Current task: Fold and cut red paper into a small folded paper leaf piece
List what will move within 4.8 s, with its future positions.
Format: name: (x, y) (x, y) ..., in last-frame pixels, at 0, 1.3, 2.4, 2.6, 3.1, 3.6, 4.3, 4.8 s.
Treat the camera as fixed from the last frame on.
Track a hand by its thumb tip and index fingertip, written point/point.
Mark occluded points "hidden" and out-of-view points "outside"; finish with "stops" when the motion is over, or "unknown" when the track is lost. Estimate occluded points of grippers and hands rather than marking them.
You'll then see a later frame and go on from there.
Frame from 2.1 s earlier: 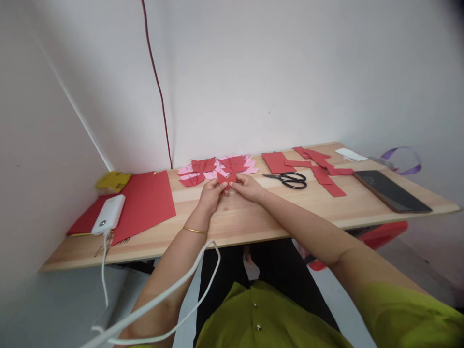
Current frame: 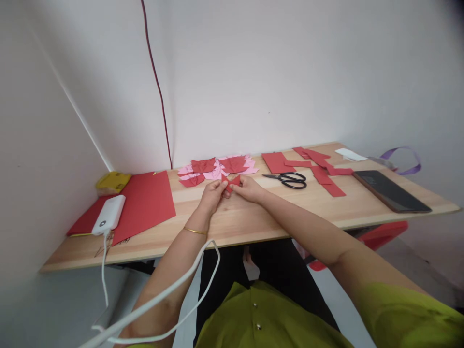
right hand: (228, 187)/(229, 193) (231, 191)/(232, 192) (229, 187)/(229, 189) (229, 185)/(229, 188) (229, 185)/(229, 187) (229, 183)/(230, 183) (230, 183)/(230, 182) (229, 184)/(229, 186)

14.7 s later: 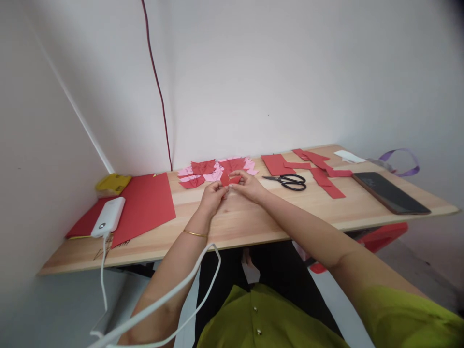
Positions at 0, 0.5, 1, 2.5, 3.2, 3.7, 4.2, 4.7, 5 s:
right hand: (230, 185)/(231, 176) (230, 186)/(230, 182) (237, 177)/(235, 168) (234, 189)/(235, 187) (235, 187)/(236, 184) (233, 188)/(234, 181) (234, 186)/(234, 181) (231, 187)/(232, 184) (231, 187)/(232, 189)

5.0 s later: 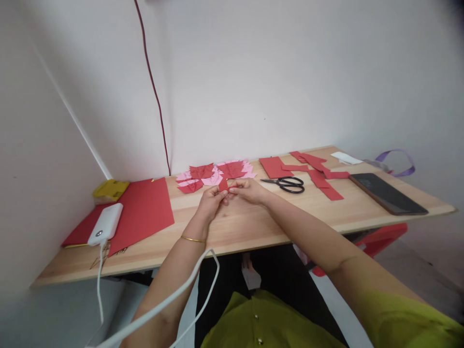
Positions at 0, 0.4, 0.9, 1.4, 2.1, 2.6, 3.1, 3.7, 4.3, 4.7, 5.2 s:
small folded red paper: (225, 186) (224, 185) (231, 185) (233, 186) (233, 193) (231, 189) stops
right hand: (230, 192)/(230, 193) (235, 179)/(231, 189) (232, 189)/(232, 187) (230, 192)/(229, 188) (231, 194)/(232, 192) (232, 192)/(230, 190) (231, 188)/(230, 187) (229, 186)/(231, 188) (233, 181)/(232, 189) (231, 183)/(231, 189) (229, 190)/(232, 192)

